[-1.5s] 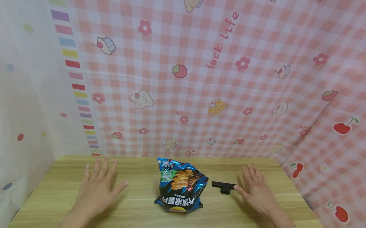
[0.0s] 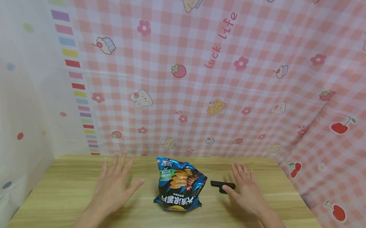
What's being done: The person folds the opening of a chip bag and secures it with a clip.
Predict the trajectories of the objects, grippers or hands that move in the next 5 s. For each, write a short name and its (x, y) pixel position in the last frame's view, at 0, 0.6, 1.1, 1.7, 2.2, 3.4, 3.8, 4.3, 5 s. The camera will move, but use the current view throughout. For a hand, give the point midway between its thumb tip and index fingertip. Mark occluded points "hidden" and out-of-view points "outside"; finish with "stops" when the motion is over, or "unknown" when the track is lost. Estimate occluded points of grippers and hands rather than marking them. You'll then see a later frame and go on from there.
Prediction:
left hand: (140, 164) (146, 162) (151, 161) (162, 159) (175, 159) (187, 162) stops
right hand: (225, 171) (219, 172) (214, 171) (209, 172) (204, 172) (197, 173) (197, 174) (199, 174) (200, 176)

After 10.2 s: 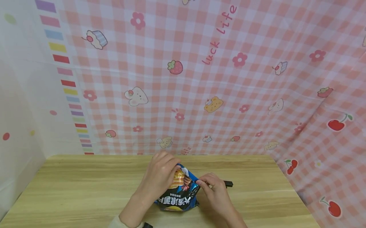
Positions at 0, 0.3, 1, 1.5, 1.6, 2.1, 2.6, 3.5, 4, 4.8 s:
black bag clip: (221, 184) (221, 184) (221, 184) (221, 184) (221, 184) (221, 184) (221, 184) (221, 181) (223, 175) (221, 168)
right hand: (195, 179) (195, 179) (196, 177) (207, 173) (209, 174) (212, 178) (213, 181) (215, 180) (218, 174) (217, 167)

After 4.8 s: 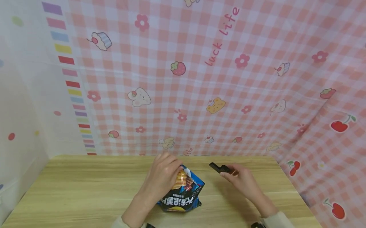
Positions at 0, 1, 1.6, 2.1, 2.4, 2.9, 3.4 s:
black bag clip: (223, 169) (208, 172) (200, 174) (195, 174) stops
right hand: (219, 168) (209, 170) (202, 171) (197, 170) (196, 169) (194, 169) (193, 167)

